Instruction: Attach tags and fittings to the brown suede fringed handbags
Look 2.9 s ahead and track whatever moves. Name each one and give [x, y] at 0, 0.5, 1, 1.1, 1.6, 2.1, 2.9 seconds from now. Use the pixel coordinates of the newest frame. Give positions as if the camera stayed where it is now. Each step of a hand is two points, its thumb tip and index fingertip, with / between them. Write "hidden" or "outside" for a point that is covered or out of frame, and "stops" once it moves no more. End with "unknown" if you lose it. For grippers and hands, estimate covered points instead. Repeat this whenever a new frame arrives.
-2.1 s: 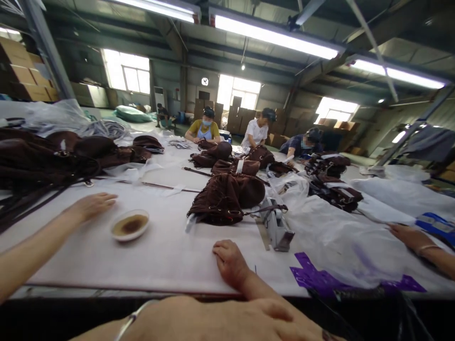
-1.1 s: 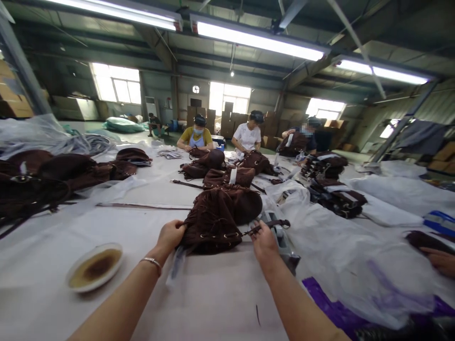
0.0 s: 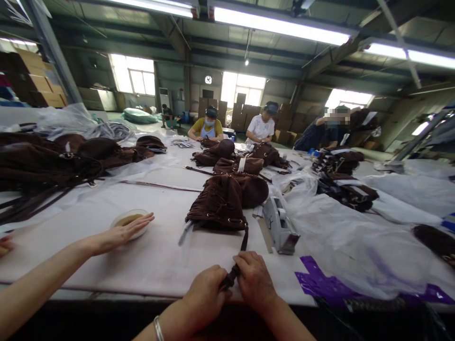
brown bag strap with metal buckle: [232, 275] [224, 268] [248, 289] [240, 286] [229, 259] [222, 269] [224, 267]
left hand: [222, 291]/[224, 290] [202, 279]/[213, 266] [240, 311]/[231, 285] [247, 305]/[237, 275] [212, 270]/[216, 266] [212, 275]/[209, 272] [207, 263]/[207, 269]
right hand: [244, 271]/[234, 260] [240, 252]/[235, 253] [235, 249]/[235, 255] [232, 246]/[231, 251] [248, 248]/[242, 253] [234, 271]/[229, 259] [220, 271]/[218, 265]

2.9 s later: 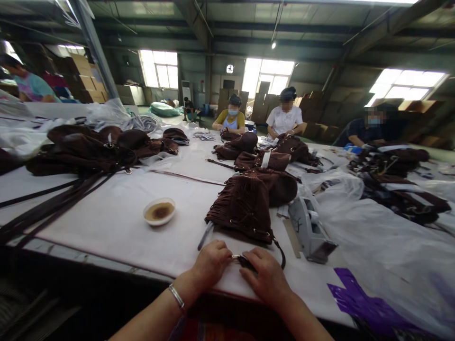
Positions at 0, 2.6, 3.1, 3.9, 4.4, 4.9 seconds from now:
piece of white tissue paper: hidden hidden hidden [216, 248] [204, 260] [210, 284]
left hand: [231, 257]/[231, 262] [383, 271]/[380, 275] [406, 274]/[396, 273] [209, 226]/[211, 243] [210, 256]/[211, 228] [221, 274]/[225, 233]

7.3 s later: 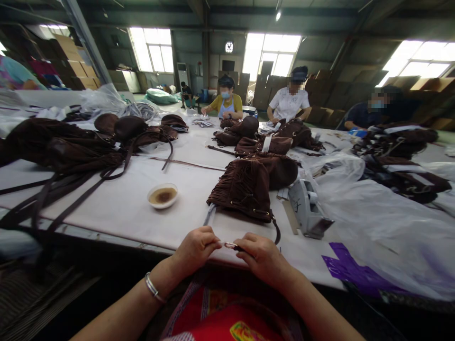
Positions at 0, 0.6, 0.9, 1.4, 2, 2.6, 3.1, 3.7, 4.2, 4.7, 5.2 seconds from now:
brown bag strap with metal buckle: [240, 248] [240, 249] [240, 250] [240, 251] [242, 248] [241, 248] [240, 242] [245, 238] [245, 239] [245, 240] [250, 240]
piece of white tissue paper: [222, 249] [223, 249] [224, 249] [227, 251] [225, 250] [226, 250] [231, 247] [236, 243] [242, 245] stops
left hand: [220, 243]/[222, 248] [222, 245]/[223, 249] [222, 244]/[224, 247] [223, 247]/[227, 246] [223, 244]/[225, 247] [223, 246]/[225, 248] [232, 242]/[232, 244] [232, 243]/[234, 247] [240, 244]/[242, 246] [238, 241]/[242, 240] [243, 242]/[251, 222]
right hand: [239, 254]/[231, 248] [240, 254]/[233, 249] [241, 255]/[235, 250] [239, 256]/[237, 251] [242, 252]/[236, 246] [242, 254]/[236, 248] [240, 249]/[237, 243] [248, 239]/[252, 244] [246, 241]/[246, 245] [251, 242]/[249, 245] [259, 236]/[255, 236]

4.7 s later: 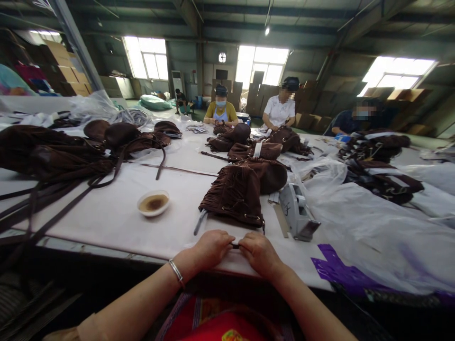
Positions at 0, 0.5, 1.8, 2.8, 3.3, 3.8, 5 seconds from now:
brown bag strap with metal buckle: [236, 246] [241, 246] [254, 249] [244, 236] [241, 238] [242, 238] [215, 240]
piece of white tissue paper: [233, 249] [236, 249] [251, 250] [241, 239] [238, 239] [222, 243] [209, 241]
left hand: [229, 248]/[233, 247] [235, 248]/[242, 227] [244, 259]/[242, 252] [234, 248]/[234, 247] [240, 248]/[234, 247] [235, 242]/[234, 247] [246, 234]/[246, 236]
right hand: [243, 248]/[240, 251] [249, 241]/[245, 242] [268, 241]/[264, 244] [261, 231]/[258, 234] [244, 242]/[246, 243] [262, 229]/[262, 230] [257, 227]/[254, 227]

